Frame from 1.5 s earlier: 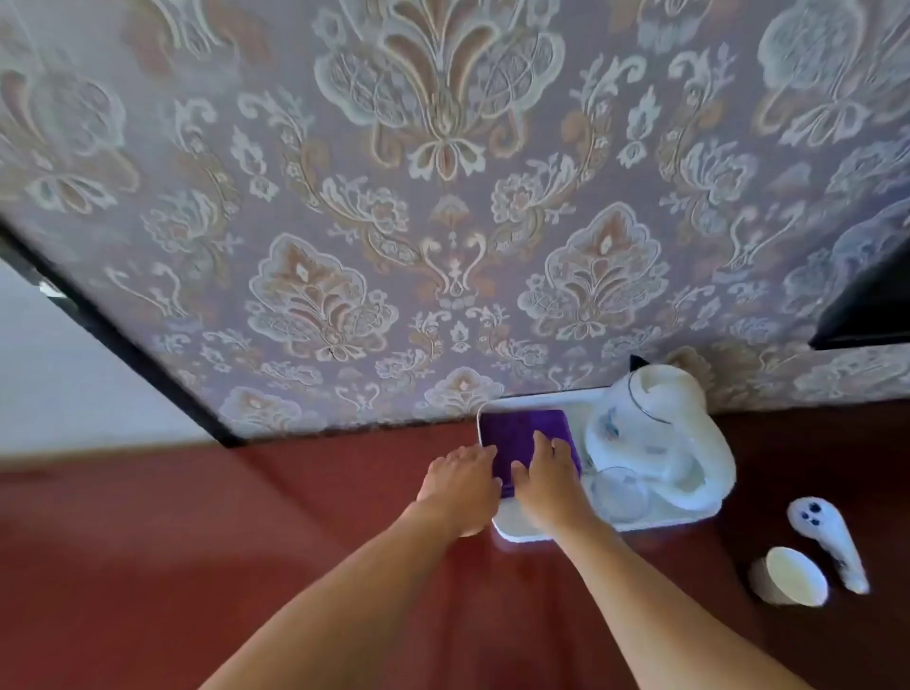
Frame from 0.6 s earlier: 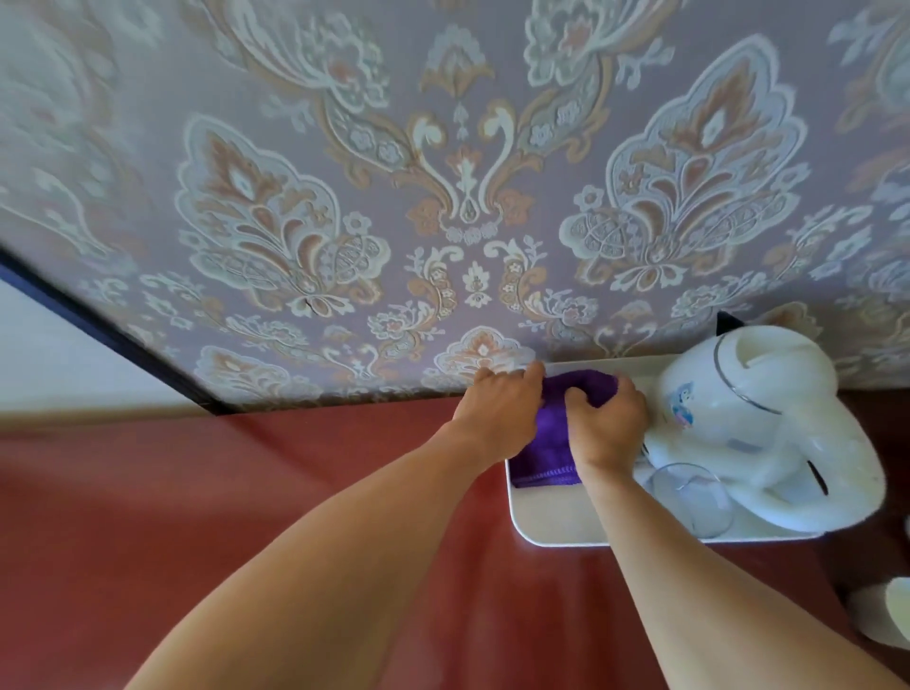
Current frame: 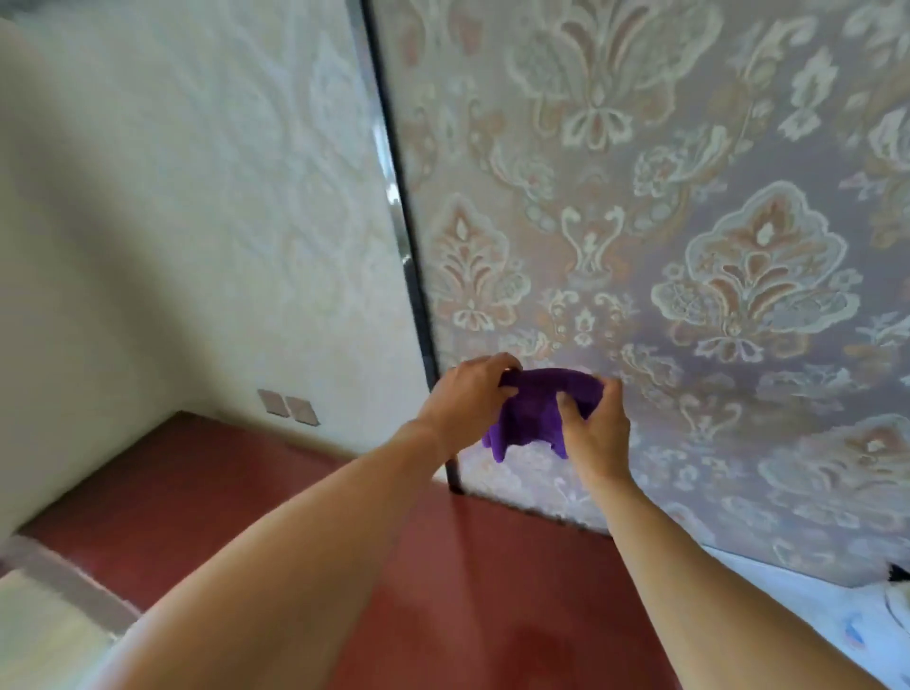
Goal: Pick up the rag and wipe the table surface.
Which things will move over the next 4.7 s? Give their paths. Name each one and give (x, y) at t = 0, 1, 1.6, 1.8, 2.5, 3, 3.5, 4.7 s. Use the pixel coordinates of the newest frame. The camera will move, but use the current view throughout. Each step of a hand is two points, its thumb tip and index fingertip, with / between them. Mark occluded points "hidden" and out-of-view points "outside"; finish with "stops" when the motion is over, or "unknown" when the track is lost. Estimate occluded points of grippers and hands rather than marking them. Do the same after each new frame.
purple cloth rag: (537, 407) (45, 430) (143, 462) (154, 460) (174, 465) (221, 473) (254, 481) (319, 512)
left hand: (508, 388)/(516, 371) (1, 410)/(16, 426) (120, 449)/(115, 447) (146, 442)/(135, 433) (189, 449)/(175, 440) (239, 459)/(228, 446) (271, 468)/(261, 455) (336, 503)/(329, 487)
right hand: (563, 395)/(581, 383) (73, 387)/(92, 383) (163, 447)/(176, 446) (188, 444)/(203, 437) (217, 451)/(231, 440) (256, 443)/(268, 445) (261, 439)/(269, 441) (350, 465)/(363, 465)

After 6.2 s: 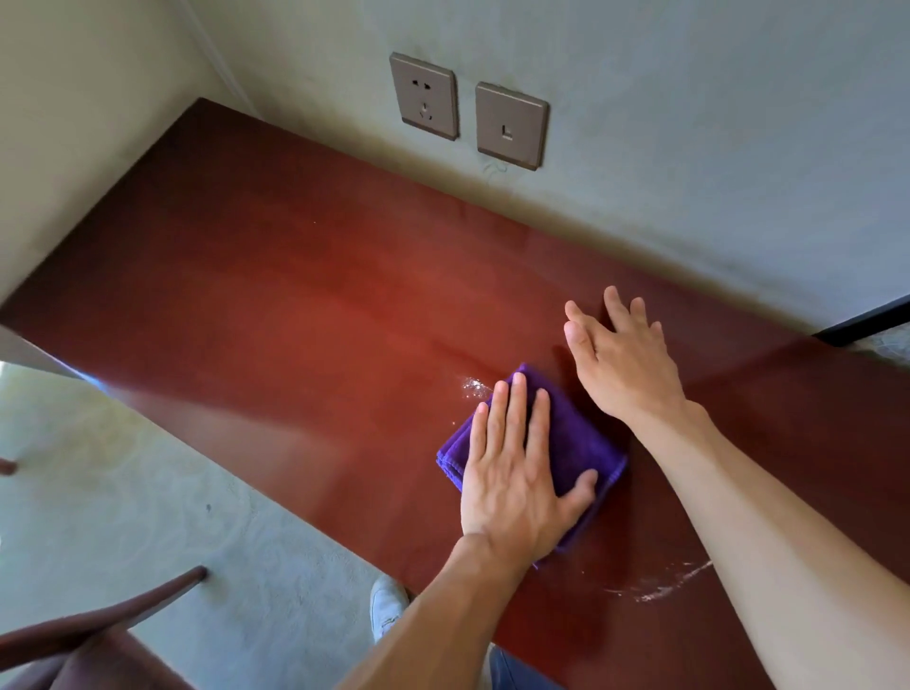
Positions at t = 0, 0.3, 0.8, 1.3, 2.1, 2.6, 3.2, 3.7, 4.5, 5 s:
purple cloth rag: (533, 460) (463, 411) (376, 326) (301, 245) (141, 263) (174, 349) (371, 461) (430, 487) (607, 569) (695, 582)
left hand: (588, 472)/(535, 394) (511, 409)/(460, 346) (416, 313)/(369, 261) (332, 226)/(291, 187) (167, 234)/(118, 212) (210, 326)/(164, 292) (420, 463)/(377, 405) (483, 491)/(436, 426) (669, 595)/(625, 506) (758, 604)/(702, 517)
right hand: (578, 326)/(573, 306) (559, 313)/(567, 315) (467, 287)/(493, 271) (366, 238)/(390, 219) (368, 235)/(395, 220) (346, 256)/(362, 235) (393, 336)/(398, 311) (400, 340)/(399, 315) (741, 440)/(721, 404) (759, 437)/(727, 404)

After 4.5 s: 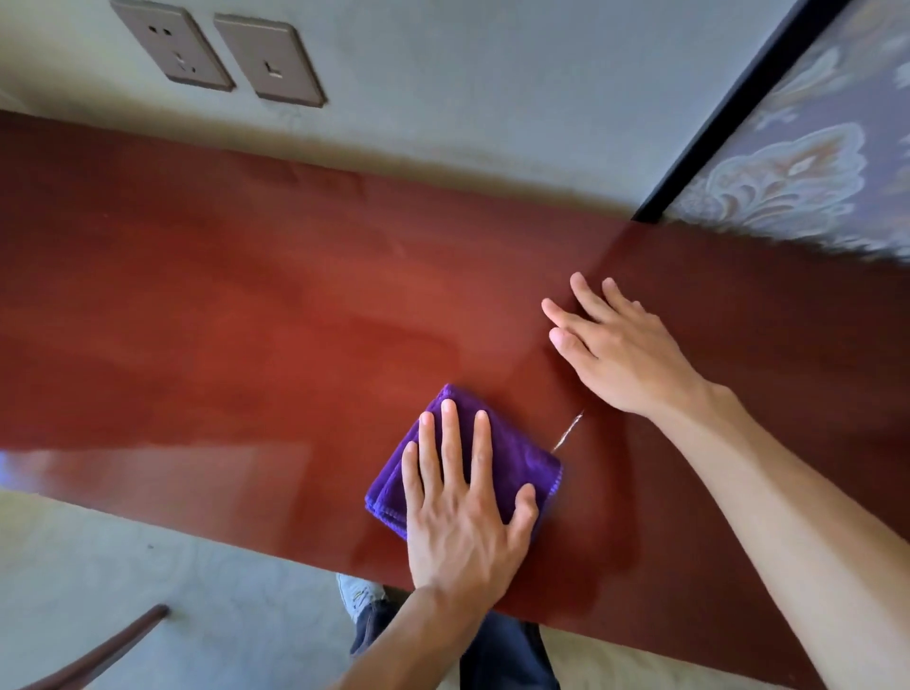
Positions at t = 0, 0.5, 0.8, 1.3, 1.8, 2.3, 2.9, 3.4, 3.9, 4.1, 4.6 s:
purple cloth rag: (465, 481) (545, 469) (576, 459) (521, 448) (355, 411) (297, 404) (397, 321) (486, 282) (554, 277) (602, 292) (678, 358)
left hand: (523, 487)/(474, 419) (601, 470)/(546, 409) (634, 467)/(585, 400) (578, 451)/(528, 379) (399, 409)/(345, 351) (341, 391)/(280, 339) (439, 302)/(379, 265) (380, 283)/(381, 229) (445, 292)/(438, 252) stops
right hand: (558, 328)/(546, 300) (570, 321)/(550, 299) (571, 318)/(550, 299) (453, 293)/(440, 271) (368, 279)/(361, 272) (364, 285)/(366, 274) (450, 259)/(437, 241) (437, 290)/(452, 247) (507, 284)/(529, 235) (557, 296)/(581, 248) (639, 361)/(667, 313)

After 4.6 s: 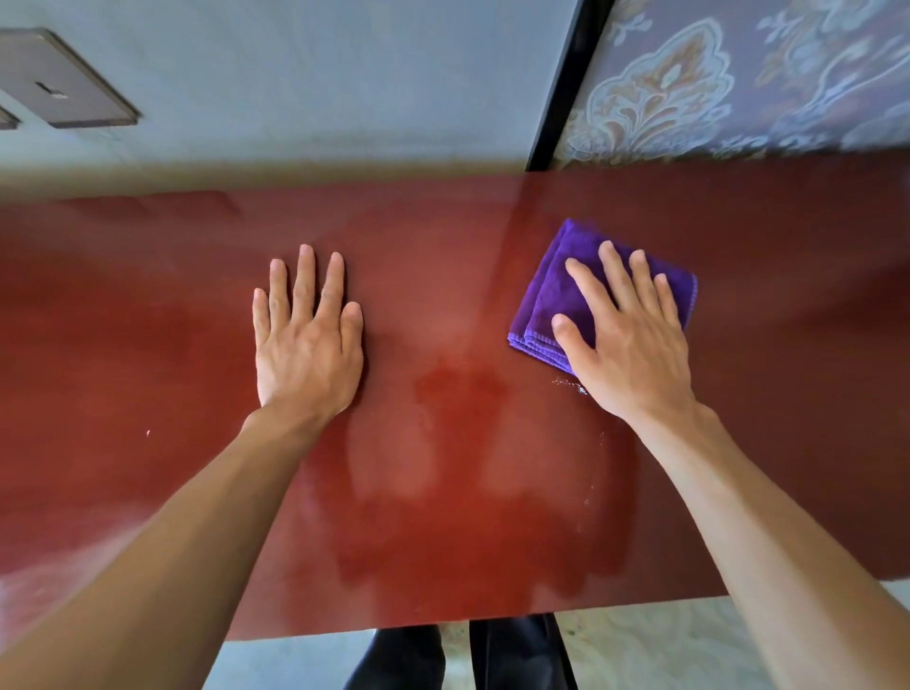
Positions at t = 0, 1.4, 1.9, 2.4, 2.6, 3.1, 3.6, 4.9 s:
purple cloth rag: (603, 306) (573, 474) (319, 519) (102, 477) (68, 456) outside outside outside
left hand: (346, 306)/(328, 260) (251, 454)/(250, 399) (38, 549)/(38, 491) outside outside outside outside outside
right hand: (566, 319)/(581, 262) (526, 474)/(568, 421) (265, 527)/(306, 464) (44, 505)/(72, 432) (11, 485)/(39, 411) outside outside outside

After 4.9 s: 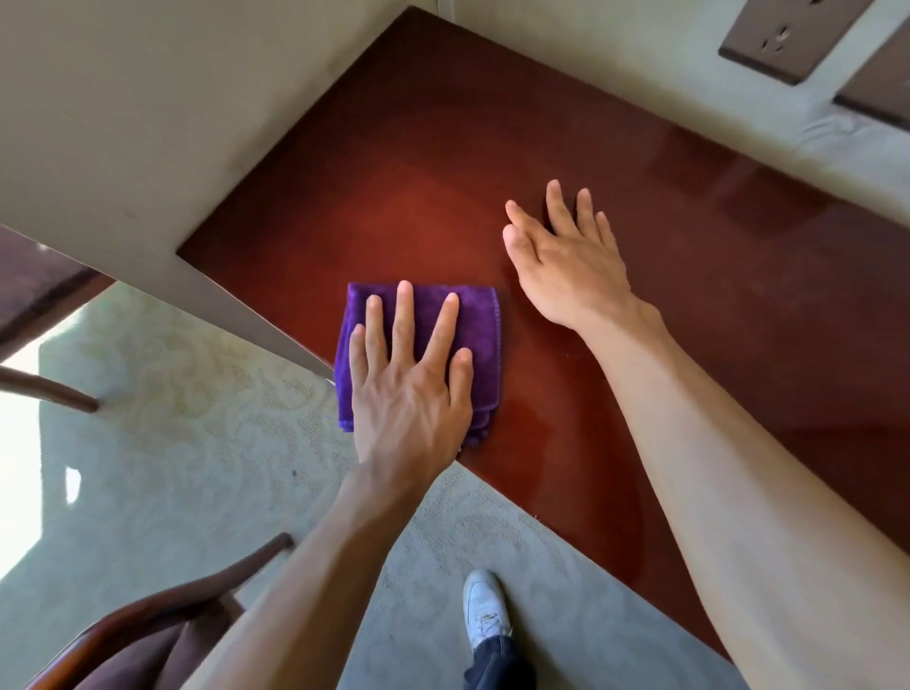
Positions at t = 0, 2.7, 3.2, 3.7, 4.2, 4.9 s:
purple cloth rag: (419, 363) outside outside outside outside (626, 464)
left hand: (459, 349)/(444, 297) outside outside outside outside (571, 480)/(584, 419)
right hand: (516, 228)/(513, 202) outside outside outside outside (546, 469)/(584, 399)

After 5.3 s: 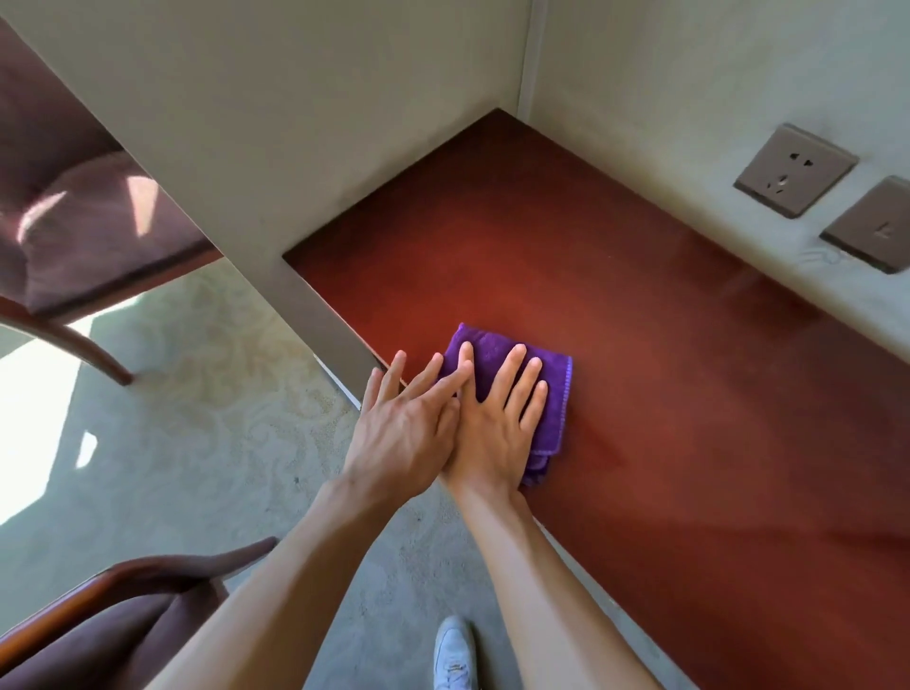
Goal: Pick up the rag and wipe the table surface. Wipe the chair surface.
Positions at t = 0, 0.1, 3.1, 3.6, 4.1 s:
purple cloth rag: (505, 400) (477, 379) outside outside outside
left hand: (448, 395)/(465, 357) (422, 377)/(437, 339) outside outside outside
right hand: (452, 399)/(475, 347) (424, 382)/(446, 329) outside unknown

